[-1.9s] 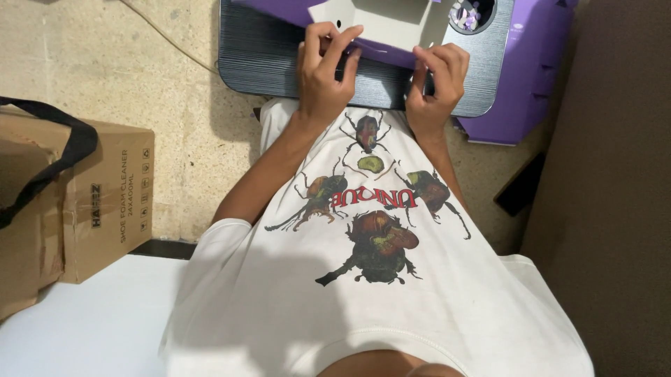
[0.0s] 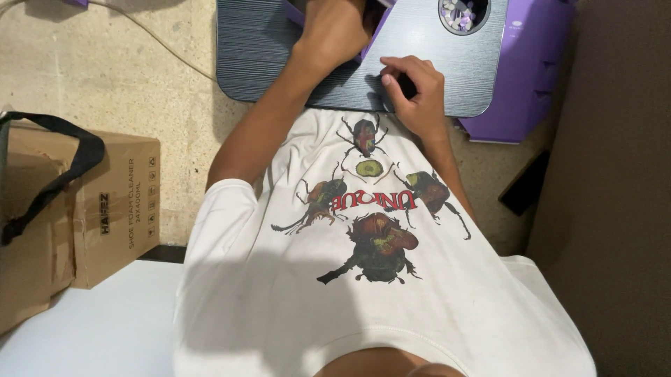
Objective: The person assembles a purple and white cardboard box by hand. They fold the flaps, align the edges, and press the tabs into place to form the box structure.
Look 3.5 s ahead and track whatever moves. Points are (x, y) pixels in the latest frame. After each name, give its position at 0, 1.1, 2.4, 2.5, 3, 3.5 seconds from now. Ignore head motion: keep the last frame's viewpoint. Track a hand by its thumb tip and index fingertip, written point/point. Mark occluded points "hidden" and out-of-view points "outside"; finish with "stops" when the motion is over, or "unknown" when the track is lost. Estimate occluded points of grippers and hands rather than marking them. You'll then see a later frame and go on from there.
purple cardboard box with lid: (362, 16) (408, 51) (404, 31) (392, 36) (379, 36) (369, 40)
left hand: (369, 10)/(362, 12) (377, 81)/(359, 78) (371, 100)/(373, 49) (374, 97)/(366, 66) (367, 80)/(357, 56) (369, 91)/(375, 76)
right hand: (384, 74)/(380, 64) (409, 64)/(417, 50) (412, 73)/(413, 78) (405, 75)/(406, 83) (398, 82)/(402, 90) (395, 83)/(397, 90)

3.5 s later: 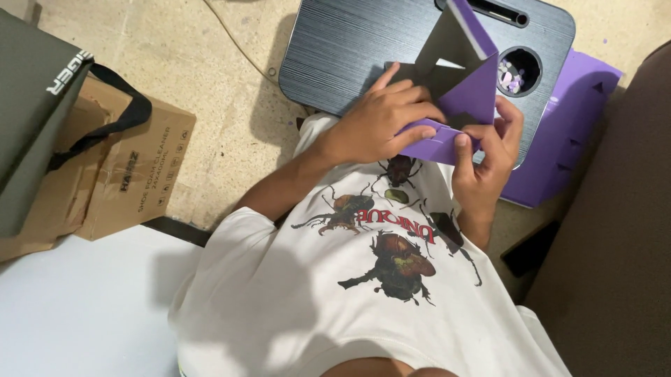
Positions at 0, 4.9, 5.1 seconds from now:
right hand: (464, 132)/(460, 137) (511, 73)/(509, 92) (509, 76)/(508, 89)

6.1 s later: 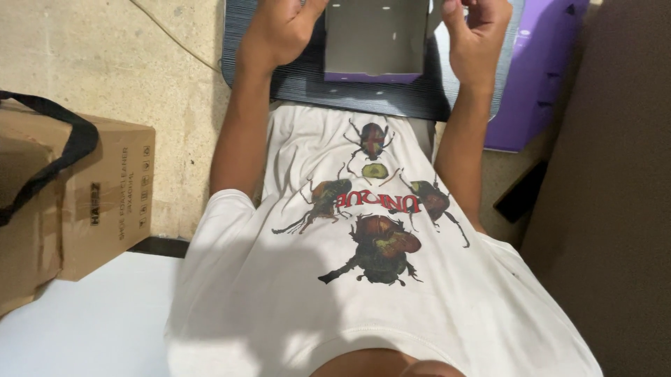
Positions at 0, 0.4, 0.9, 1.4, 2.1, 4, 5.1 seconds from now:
purple cardboard box with lid: (375, 36) (382, 8) (384, 11) (385, 12) (385, 11) hidden hidden
left hand: outside (328, 5)/outside (351, 12)/(354, 6) (353, 51)/(350, 27) (343, 45)/(344, 36) unknown
right hand: outside/(452, 13) (428, 13)/outside (432, 22)/(430, 17) (421, 49)/(419, 35) (413, 54)/(415, 39) (386, 50)/(383, 32) (398, 63)/(398, 45)

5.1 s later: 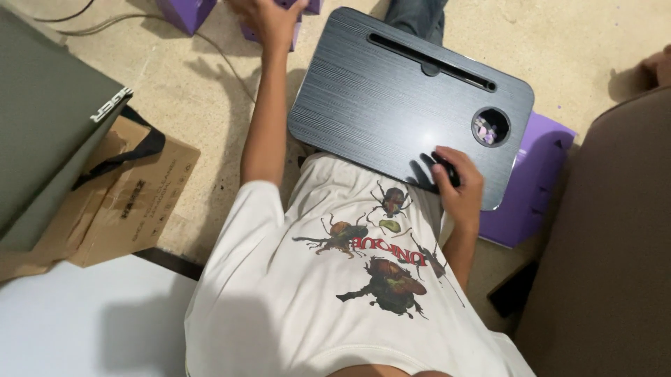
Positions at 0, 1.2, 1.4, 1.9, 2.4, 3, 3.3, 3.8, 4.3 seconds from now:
purple and white die-cut cardboard sheet: (535, 180) (534, 157) (537, 157) (535, 167) (534, 163) (553, 151) (527, 156) (415, 147) (412, 116)
left hand: outside (297, 99)/(279, 95) (299, 101)/(277, 95) (302, 101)/(278, 94) (303, 103)/(280, 93) (289, 100)/(275, 92) (262, 81)/(247, 71) (283, 95)/(265, 53) (383, 146)/(398, 126)
right hand: (440, 162)/(442, 150) (492, 187)/(489, 194) (489, 186)/(492, 198) (487, 195)/(487, 191) (497, 185)/(504, 199) (565, 192)/(590, 201) (613, 204)/(654, 213) (486, 160)/(504, 139) (511, 149)/(523, 138)

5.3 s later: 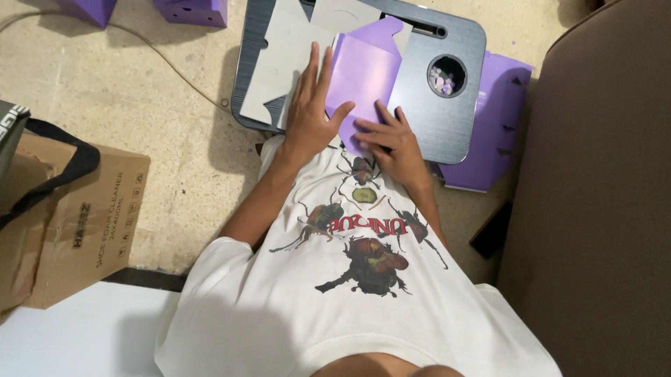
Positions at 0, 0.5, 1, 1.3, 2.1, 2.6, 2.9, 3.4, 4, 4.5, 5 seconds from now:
purple and white die-cut cardboard sheet: (335, 68) (340, 82) (338, 93) (333, 95) (340, 79) (368, 85) (363, 84) (323, 76) (337, 76) (336, 75) (342, 107)
left hand: (353, 105)/(329, 51) (360, 116)/(350, 68) (358, 114)/(349, 70) (357, 116)/(348, 72) (364, 102)/(331, 55) (371, 114)/(349, 71) (348, 94)/(332, 69) (281, 69)/(258, 33) (351, 121)/(352, 86) (352, 131)/(352, 84) (344, 106)/(341, 45)
right hand: (360, 147)/(353, 134) (358, 152)/(345, 139) (373, 138)/(359, 125) (387, 107)/(376, 93) (401, 135)/(408, 110) (394, 129)/(404, 95) (403, 123)/(428, 75) (347, 146)/(346, 104) (354, 151)/(353, 121) (387, 114)/(390, 84) (361, 179)/(362, 167)

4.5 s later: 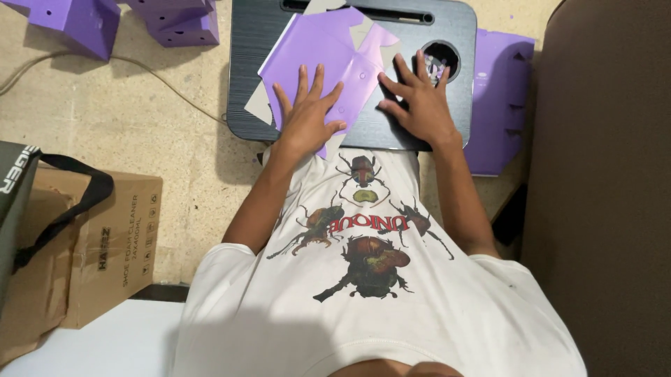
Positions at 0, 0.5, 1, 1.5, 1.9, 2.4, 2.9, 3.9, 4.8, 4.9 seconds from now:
purple and white die-cut cardboard sheet: (323, 73) (333, 104) (358, 111) (388, 91) (378, 96) (406, 97) (398, 103) (427, 104) (406, 95) (384, 93)
left hand: (345, 127)/(341, 80) (336, 103)/(326, 43) (364, 80)/(373, 60) (307, 65)/(320, 80) (366, 58)/(370, 65) (385, 106)/(383, 114) (360, 122)/(366, 136) (371, 113)/(396, 128) (352, 122)/(353, 96) (331, 83)/(321, 78)
right hand: (379, 105)/(379, 75) (358, 173)/(359, 161) (417, 98)/(419, 89) (454, 100)/(454, 110) (427, 95)/(423, 89) (482, 86)/(479, 106) (470, 91)/(470, 98) (455, 48)/(478, 56) (462, 37)/(485, 27) (461, 42)/(486, 25)

